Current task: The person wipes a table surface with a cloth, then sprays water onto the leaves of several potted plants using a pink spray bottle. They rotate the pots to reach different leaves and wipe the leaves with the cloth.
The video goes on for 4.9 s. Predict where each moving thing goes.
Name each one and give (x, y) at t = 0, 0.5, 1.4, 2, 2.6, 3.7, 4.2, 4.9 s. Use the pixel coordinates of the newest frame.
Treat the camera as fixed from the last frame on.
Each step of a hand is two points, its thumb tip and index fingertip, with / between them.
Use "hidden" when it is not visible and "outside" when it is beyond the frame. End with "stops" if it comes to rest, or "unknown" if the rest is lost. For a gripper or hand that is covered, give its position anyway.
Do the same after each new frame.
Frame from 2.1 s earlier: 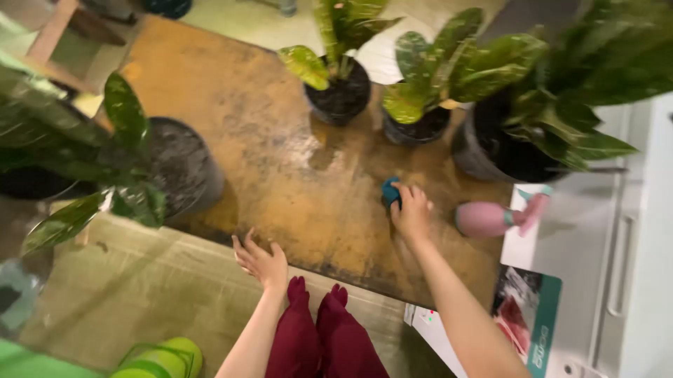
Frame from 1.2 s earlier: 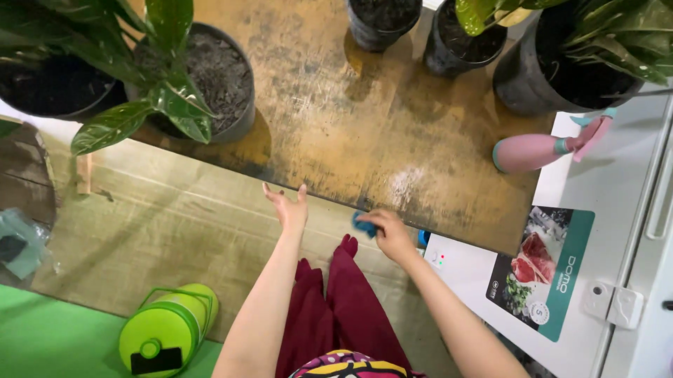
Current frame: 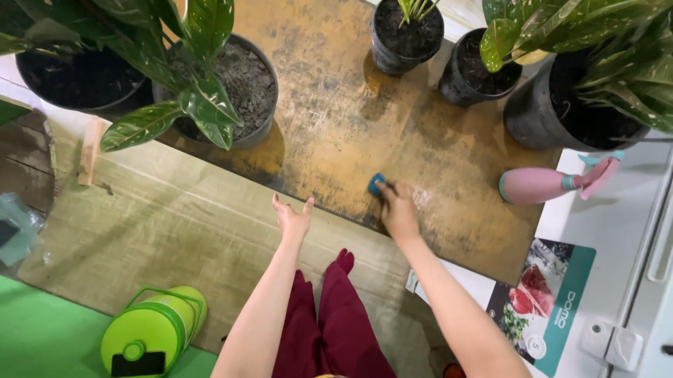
teal cloth: (376, 186) (381, 173) (345, 220) (448, 219) (472, 225) (466, 235) (489, 236) (490, 236)
left hand: (310, 200)/(274, 194) (313, 201)/(275, 196) (295, 225)/(296, 218) (443, 208)/(431, 200) (490, 222)/(491, 221) (487, 220)/(480, 214) (455, 208)/(449, 209) (196, 172)/(199, 164)
right hand: (386, 198)/(374, 184) (384, 185)/(379, 173) (340, 232)/(338, 220) (470, 227)/(478, 212) (502, 240)/(506, 212) (509, 236)/(519, 229) (491, 219)/(493, 212) (320, 145)/(315, 142)

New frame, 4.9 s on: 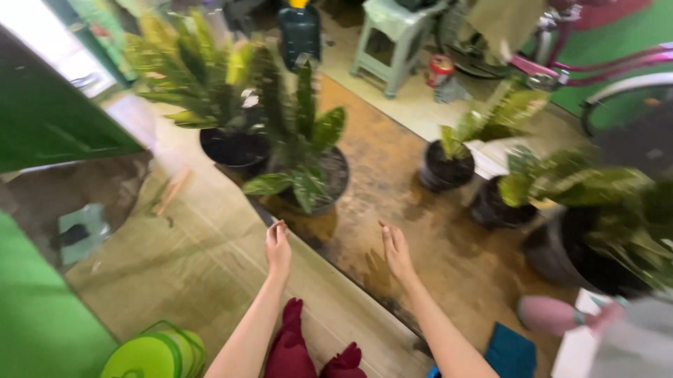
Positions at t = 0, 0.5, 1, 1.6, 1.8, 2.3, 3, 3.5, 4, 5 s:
speckled dark-leaf plant in pot with grey soil: (305, 171) (320, 187) (332, 190) (444, 227) (469, 248) (475, 258) (468, 246) stops
pink spray bottle: (557, 315) (557, 315) (557, 315) (557, 315) (557, 315) (557, 315) (557, 315) (596, 318) (583, 323) (474, 368)
left hand: (279, 227)/(282, 222) (261, 180)/(277, 177) (271, 178)/(294, 164) (393, 179)/(424, 186) (423, 193)/(454, 207) (431, 201)/(454, 218) (494, 321)/(496, 320) (604, 302)/(613, 305) (560, 315)/(557, 315) (418, 254)/(409, 243)
right hand: (385, 229)/(379, 226) (369, 180)/(362, 175) (382, 178)/(368, 173) (504, 251)/(495, 238) (516, 290)/(510, 274) (530, 292)/(528, 278) (619, 365)/(615, 351) (610, 309)/outside (621, 307)/(656, 300) (488, 327)/(490, 323)

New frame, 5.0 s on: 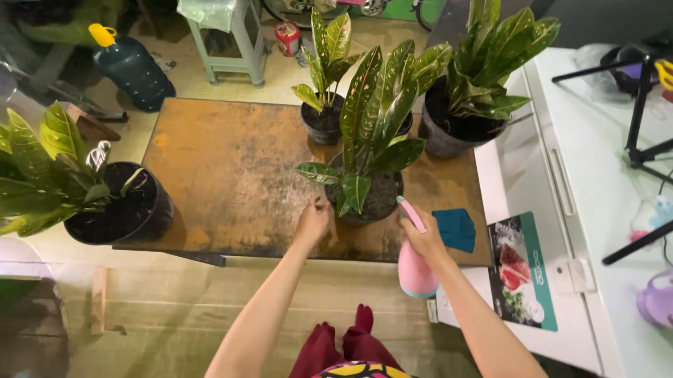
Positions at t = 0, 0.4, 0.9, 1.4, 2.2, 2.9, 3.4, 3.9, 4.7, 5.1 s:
pink spray bottle: (416, 260) (413, 271) (414, 261) (415, 255) (418, 259) (415, 258) (421, 257) (425, 265) (432, 271) (431, 270)
right hand: (399, 224)/(399, 219) (393, 234)/(392, 246) (394, 229)/(392, 230) (399, 227)/(398, 228) (396, 231)/(397, 234) (395, 227)/(397, 230) (397, 228)/(401, 233) (398, 236)/(398, 242) (406, 239)/(404, 243) (405, 242)/(403, 246)

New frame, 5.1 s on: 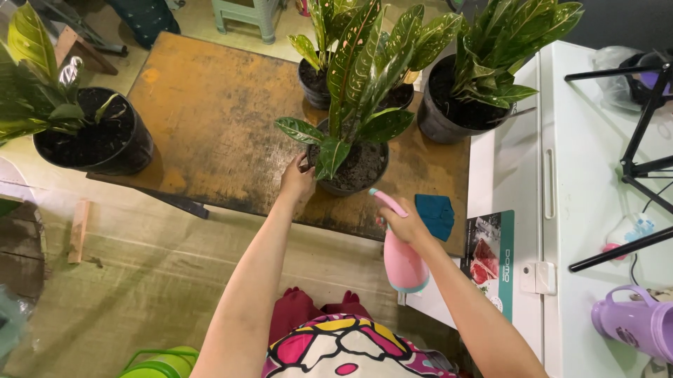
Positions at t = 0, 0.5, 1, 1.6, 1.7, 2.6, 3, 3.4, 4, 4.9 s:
pink spray bottle: (403, 252) (401, 250) (399, 246) (401, 251) (399, 249) (395, 249) (400, 239) (397, 234) (408, 246) (404, 241)
right hand: (377, 217)/(375, 221) (377, 212)/(373, 215) (377, 206)/(378, 211) (371, 211)/(370, 221) (370, 209)/(370, 215) (371, 211)/(368, 215) (383, 197)/(381, 201) (382, 193)/(381, 196) (383, 206)/(384, 213) (397, 198)/(390, 204)

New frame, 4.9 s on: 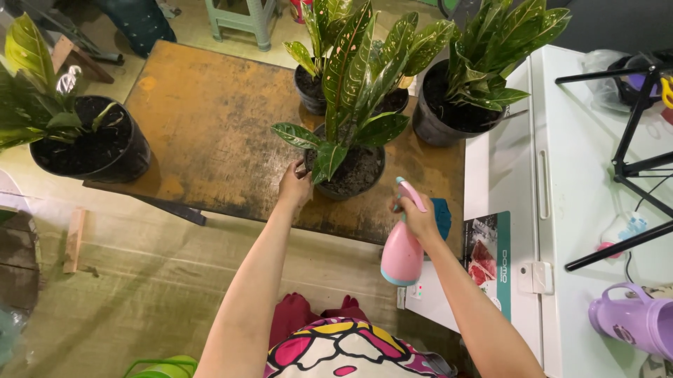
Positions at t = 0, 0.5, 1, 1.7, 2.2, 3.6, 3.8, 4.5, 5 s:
pink spray bottle: (403, 246) (400, 247) (399, 242) (390, 263) (388, 260) (396, 253) stops
left hand: (312, 173)/(303, 161) (315, 178)/(312, 177) (316, 186)/(303, 180) (314, 193)/(296, 187) stops
right hand: (394, 203)/(388, 209) (390, 202)/(384, 207) (390, 200)/(385, 195) (380, 219)/(373, 223) (377, 218)/(371, 217) (385, 211)/(379, 209) (388, 205)/(382, 207) (392, 203)/(386, 206) (387, 205)/(381, 208)

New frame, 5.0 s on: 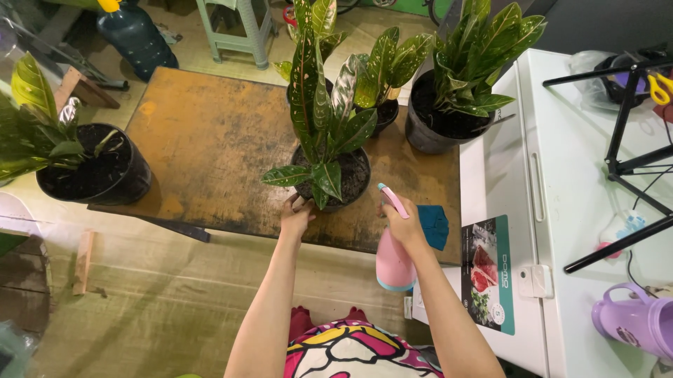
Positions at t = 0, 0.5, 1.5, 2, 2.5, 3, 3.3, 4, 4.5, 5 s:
pink spray bottle: (394, 251) (390, 250) (387, 259) (387, 256) (383, 261) (394, 262) (397, 256) (393, 257) (393, 249) (393, 251)
left hand: (312, 199)/(296, 195) (314, 199)/(296, 195) (314, 199)/(298, 195) (313, 200)/(296, 196) (313, 199)/(298, 196) (311, 190)/(308, 194) (315, 193)/(309, 195) (320, 215)/(316, 215) (318, 217)/(315, 217) (300, 209)/(300, 211)
right hand: (381, 209)/(375, 213) (380, 208)/(373, 214) (371, 214)/(366, 218) (374, 209)/(369, 212) (371, 219)/(364, 216) (389, 227)/(385, 219) (381, 205)/(384, 205) (378, 214)/(374, 221) stops

